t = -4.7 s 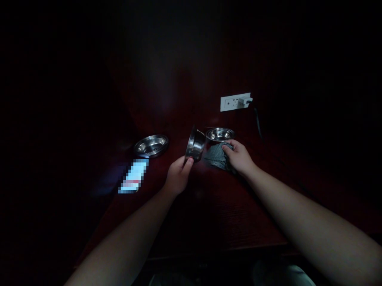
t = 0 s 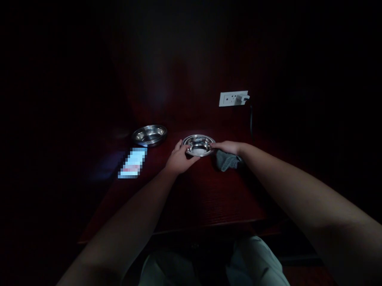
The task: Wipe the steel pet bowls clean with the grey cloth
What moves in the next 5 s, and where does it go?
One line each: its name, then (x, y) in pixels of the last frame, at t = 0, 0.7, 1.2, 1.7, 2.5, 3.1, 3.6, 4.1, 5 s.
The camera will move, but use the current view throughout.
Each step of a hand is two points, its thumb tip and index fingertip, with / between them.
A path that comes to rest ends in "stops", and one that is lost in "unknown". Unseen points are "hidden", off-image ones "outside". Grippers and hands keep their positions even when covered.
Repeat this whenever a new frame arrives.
steel pet bowl: (198, 150) (200, 149) (208, 142) hidden hidden hidden hidden hidden hidden
steel pet bowl: (199, 145) (200, 144) (209, 138) (220, 128) stops
steel pet bowl: (149, 134) (149, 134) (149, 134) (149, 134) (144, 134) (154, 134) (152, 132) (191, 136) (205, 143)
grey cloth: (227, 161) (218, 161) (218, 157) (219, 152) (223, 156) (225, 160) (225, 153) (222, 141) (224, 155)
left hand: (198, 158)/(190, 147) (198, 158)/(193, 150) (207, 149)/(201, 144) (220, 136)/(212, 131) (174, 134)/(167, 128) (158, 137)/(155, 134) (154, 127)/(152, 125) (188, 131)/(185, 131) (201, 160)/(209, 159)
right hand: (209, 144)/(214, 151) (210, 144)/(213, 150) (219, 137)/(218, 143) (225, 135)/(224, 134) (219, 140)/(224, 141) (218, 147)/(224, 147) (226, 152)/(223, 148) (226, 138)/(224, 134) (229, 130)/(217, 138)

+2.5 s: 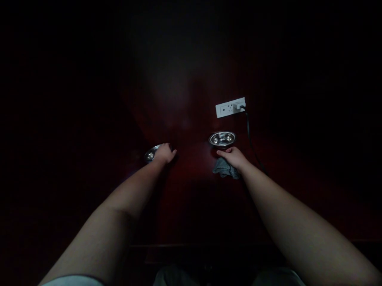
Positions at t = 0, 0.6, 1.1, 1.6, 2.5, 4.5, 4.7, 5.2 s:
steel pet bowl: (153, 154) (162, 153) (159, 151) (185, 153) (195, 160) (204, 166) stops
grey cloth: (224, 168) (225, 172) (221, 167) (217, 154) (219, 169) (194, 169) (195, 174) (202, 175)
left hand: (176, 151)/(171, 146) (163, 156)/(162, 153) (158, 148)/(157, 146) (177, 151)/(178, 150) (193, 176)/(200, 175) (188, 160)/(195, 159) (188, 160)/(196, 160) (191, 164)/(197, 166)
right hand: (217, 153)/(224, 153) (216, 160)/(224, 159) (222, 165)/(219, 161) (220, 151)/(219, 146) (220, 144)/(212, 152) (191, 175)/(187, 171) (193, 178)/(190, 178) (206, 181)/(204, 182)

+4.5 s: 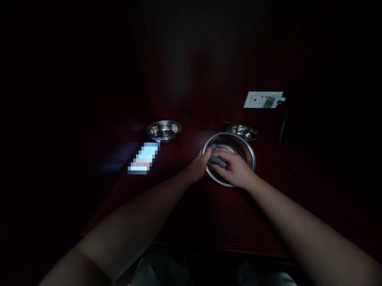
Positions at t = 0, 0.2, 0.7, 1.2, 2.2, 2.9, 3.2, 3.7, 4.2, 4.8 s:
steel pet bowl: (229, 159) (229, 159) (228, 159) (235, 165) (227, 158) (239, 164) (229, 158) (228, 156) (240, 165) (228, 157)
grey cloth: (218, 160) (220, 165) (221, 168) (223, 155) (221, 166) (227, 148) (226, 148) (219, 168) (226, 155) (227, 151)
left hand: (211, 147)/(216, 147) (211, 147)/(216, 149) (213, 153)/(217, 156) (221, 153)/(222, 152) (212, 148)/(215, 146) (225, 159)/(224, 155) (216, 157)/(215, 148) (216, 151)/(214, 143) (224, 155)/(226, 151) (216, 151)/(216, 143)
right hand: (212, 166)/(208, 159) (216, 170)/(212, 169) (226, 176)/(223, 176) (219, 162)/(215, 157) (221, 176)/(217, 173) (228, 157)/(223, 151) (232, 156)/(224, 154) (227, 174)/(219, 173) (225, 161)/(220, 158) (235, 157)/(229, 155)

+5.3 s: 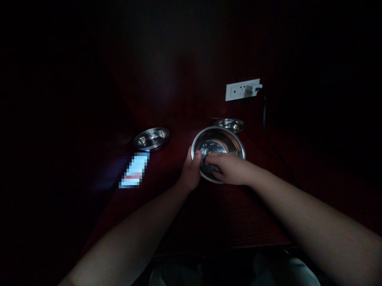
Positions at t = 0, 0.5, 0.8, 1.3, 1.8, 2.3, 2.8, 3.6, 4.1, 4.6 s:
steel pet bowl: (218, 154) (225, 159) (216, 155) (219, 154) (224, 156) (219, 154) (222, 156) (222, 156) (217, 151) (224, 155)
grey cloth: (209, 167) (213, 144) (217, 147) (213, 166) (214, 146) (220, 149) (216, 171) (216, 143) (216, 158) (215, 165)
left hand: (198, 149)/(203, 147) (206, 152)/(209, 148) (205, 152)/(204, 142) (204, 152)/(206, 144) (210, 155)/(212, 143) (208, 153)/(207, 138) (208, 154)/(209, 141) (208, 154)/(211, 143) (205, 154)/(203, 140) (205, 156)/(209, 142)
right hand: (212, 172)/(207, 171) (218, 151)/(212, 147) (224, 151)/(217, 149) (213, 173)/(212, 171) (214, 153)/(213, 152) (224, 154)/(219, 151) (214, 178)/(209, 175) (217, 149)/(215, 146) (219, 165)/(218, 163) (212, 173)/(210, 170)

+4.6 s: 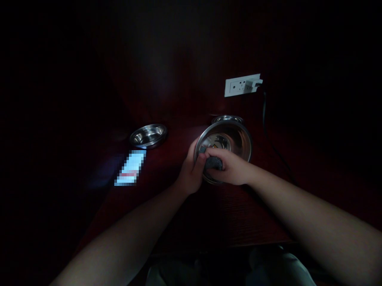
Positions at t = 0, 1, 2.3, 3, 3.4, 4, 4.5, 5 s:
steel pet bowl: (223, 152) (224, 154) (216, 151) (223, 158) (217, 155) stops
grey cloth: (213, 162) (216, 143) (211, 165) (211, 148) (217, 142) (210, 157) (210, 163) (208, 162)
left hand: (203, 153)/(207, 139) (211, 156)/(209, 139) (204, 153)/(200, 137) (207, 153)/(208, 142) (204, 150)/(202, 140) (200, 149)/(199, 141) stops
right hand: (210, 171)/(208, 168) (216, 149)/(214, 146) (209, 172)/(205, 169) (210, 156)/(209, 153) (218, 149)/(215, 146) (213, 164)/(212, 162) (211, 171)/(209, 169) (208, 171)/(196, 160)

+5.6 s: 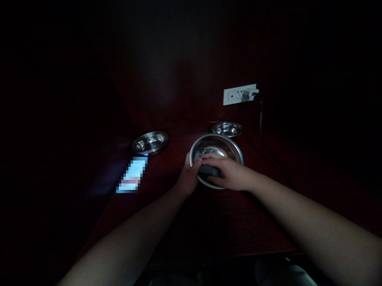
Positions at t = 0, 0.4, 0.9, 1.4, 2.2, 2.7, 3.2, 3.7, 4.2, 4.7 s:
steel pet bowl: (216, 161) (216, 160) (213, 159) (218, 160) (209, 154) (211, 156) (212, 156) (218, 158) stops
grey cloth: (209, 170) (212, 174) (215, 162) (212, 173) (216, 153) (215, 141) (211, 144) (207, 149) (205, 154) (207, 163)
left hand: (201, 157)/(200, 151) (201, 160)/(198, 151) (200, 158)/(195, 148) (201, 156)/(201, 150) (197, 153)/(193, 146) (198, 153)/(195, 147) (198, 153)/(196, 147) (201, 154)/(201, 147) (196, 153)/(201, 149) (195, 152)/(200, 149)
right hand: (209, 179)/(195, 166) (215, 178)/(206, 178) (226, 168)/(219, 169) (211, 179)/(206, 176) (226, 158)/(215, 155) (228, 152)/(213, 141) (225, 153)/(209, 142) (213, 158)/(202, 147) (207, 164)/(197, 160) (211, 171)/(209, 176)

